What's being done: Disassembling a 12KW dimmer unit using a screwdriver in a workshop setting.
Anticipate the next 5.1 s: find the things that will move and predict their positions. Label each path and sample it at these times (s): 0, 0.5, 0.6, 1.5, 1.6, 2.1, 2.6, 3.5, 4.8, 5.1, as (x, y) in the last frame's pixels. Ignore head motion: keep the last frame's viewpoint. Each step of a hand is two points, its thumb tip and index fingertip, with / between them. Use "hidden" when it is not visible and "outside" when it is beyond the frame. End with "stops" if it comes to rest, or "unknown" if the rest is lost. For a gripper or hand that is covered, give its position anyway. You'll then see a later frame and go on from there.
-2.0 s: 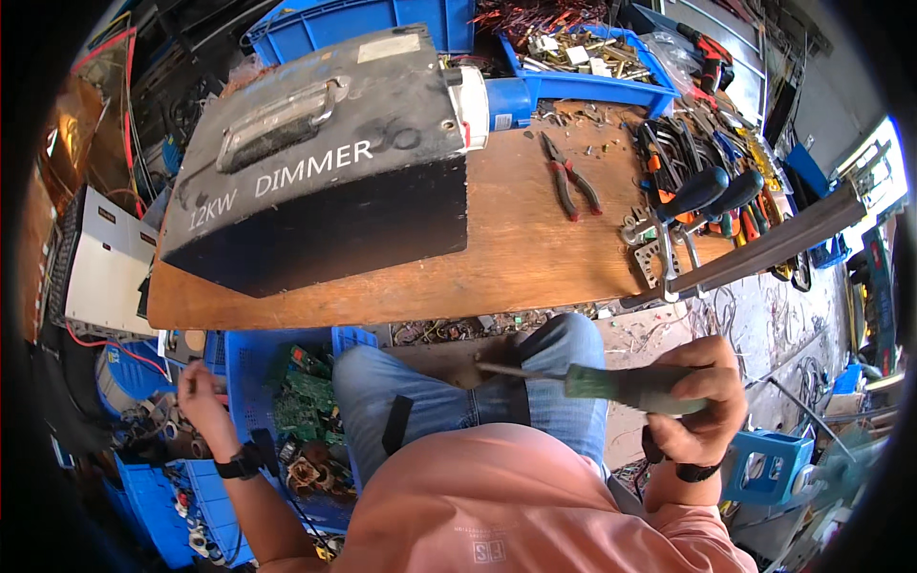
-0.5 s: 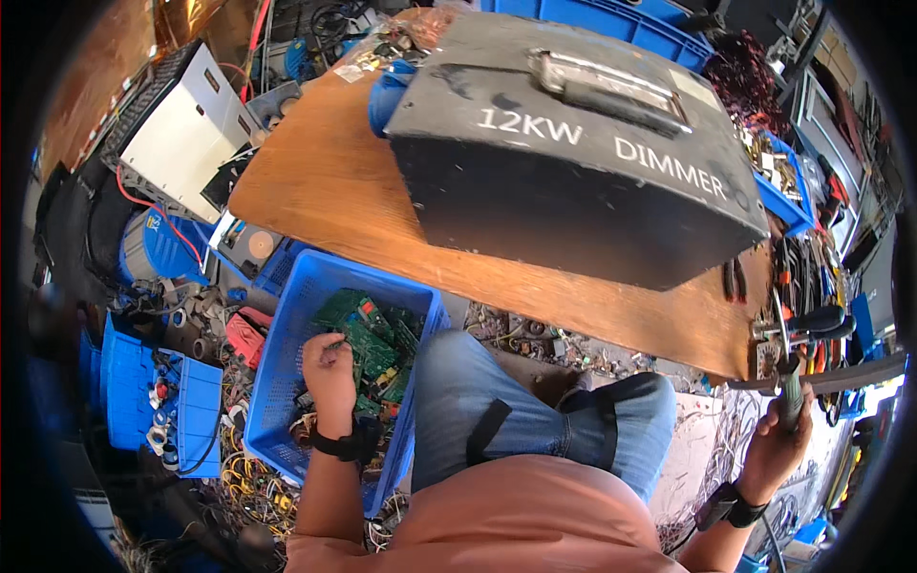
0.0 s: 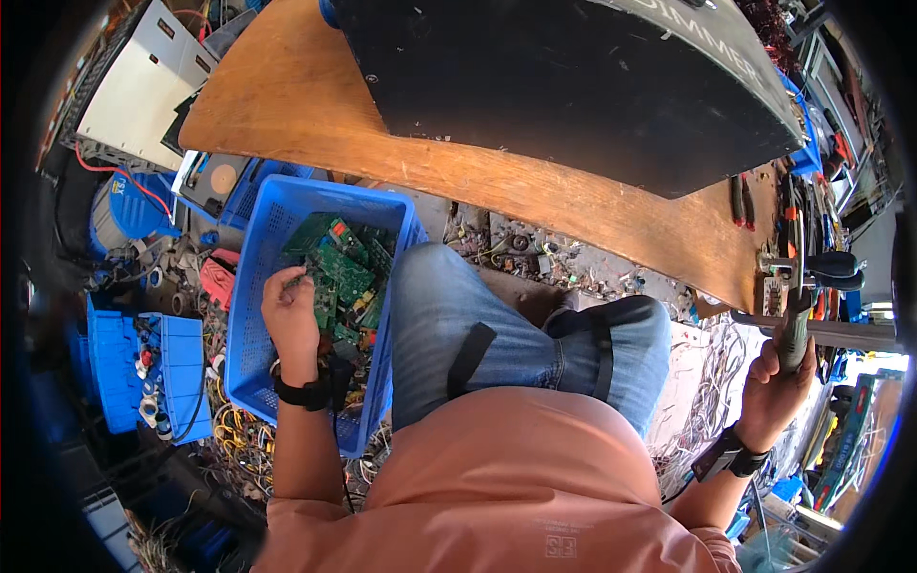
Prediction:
green-handled screwdriver: (797, 315) (687, 353) (667, 338) (676, 301) (675, 295) (672, 291) (668, 291) (688, 304) (694, 303) (699, 303)
left hand: (303, 282)/(300, 271) (374, 285)/(378, 266) (452, 308)/(461, 280) (689, 300)/(679, 299) (688, 293)/(677, 293) (684, 288)/(674, 289) (679, 285)/(667, 288) (709, 280)/(686, 298) (702, 293)/(689, 295) (701, 290)/(699, 298)
right hand: (809, 338)/(794, 320) (748, 358)/(707, 341) (727, 350)/(685, 334) (673, 346)/(642, 324) (671, 341)/(640, 318) (667, 335)/(637, 319) (665, 336)/(633, 320) (697, 331)/(653, 320) (682, 361)/(687, 325) (699, 374)/(668, 346)

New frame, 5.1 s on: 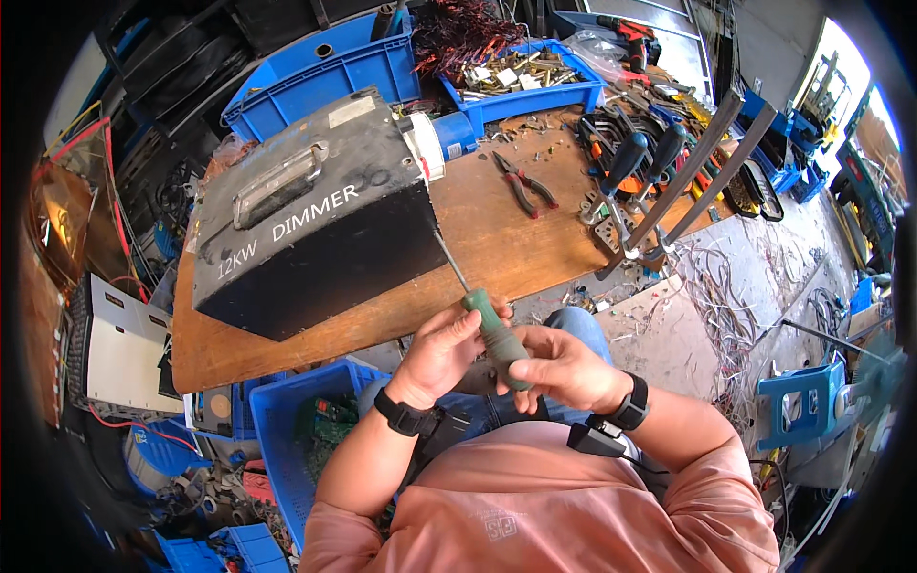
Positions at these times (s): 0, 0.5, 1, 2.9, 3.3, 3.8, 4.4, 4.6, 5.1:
green-handled screwdriver: (486, 317) (487, 316) (481, 322) (465, 331) (470, 326) (475, 330) (488, 325) stops
left hand: (475, 310)/(495, 309) (475, 317)/(492, 308) (485, 330)/(481, 327) (462, 333)/(466, 324) (465, 330)/(473, 318) (462, 327)/(477, 317) (484, 330)/(500, 319) (499, 323)/(502, 316) (487, 320)/(502, 316)
right hand: (514, 364)/(498, 357) (521, 351)/(510, 347) (491, 385)/(514, 343) (483, 389)/(494, 368) (489, 390)/(493, 378) (503, 374)/(485, 381) (511, 369)/(491, 372) (499, 379)/(503, 354) (518, 365)/(497, 355)

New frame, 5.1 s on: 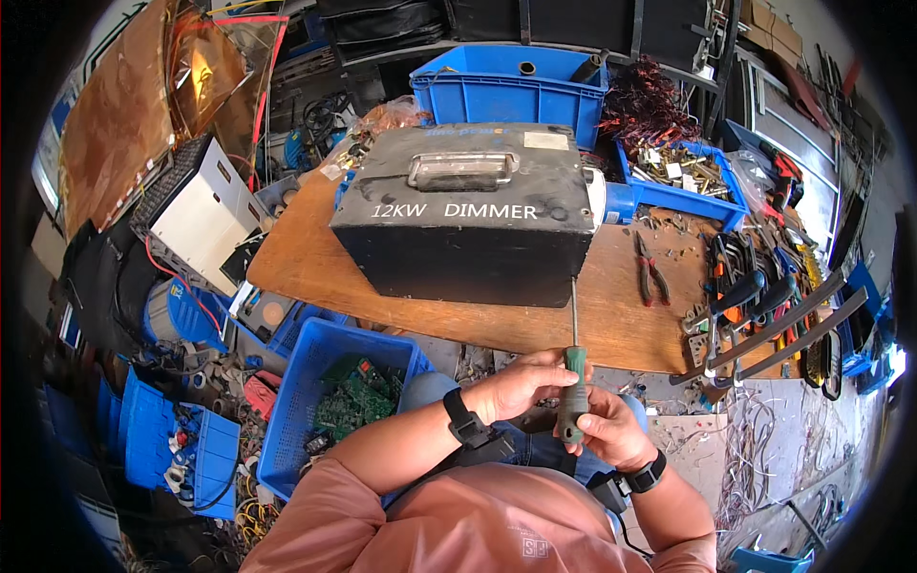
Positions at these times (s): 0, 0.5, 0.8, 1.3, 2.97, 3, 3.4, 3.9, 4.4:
green-handled screwdriver: (575, 374) (563, 375) (561, 371) (585, 393) (603, 409) stops
left hand: (573, 370)/(584, 373) (560, 367)/(575, 371) (561, 373)/(570, 371) (557, 321)/(559, 325) (554, 276)/(559, 287) (554, 276)/(559, 287) (553, 274)/(563, 287) (551, 275)/(559, 287) (579, 314)/(587, 336)
right hand: (578, 418)/(563, 403) (579, 401)/(548, 403) (547, 418)/(550, 404) (586, 434)/(575, 416) (599, 450)/(588, 432) stops

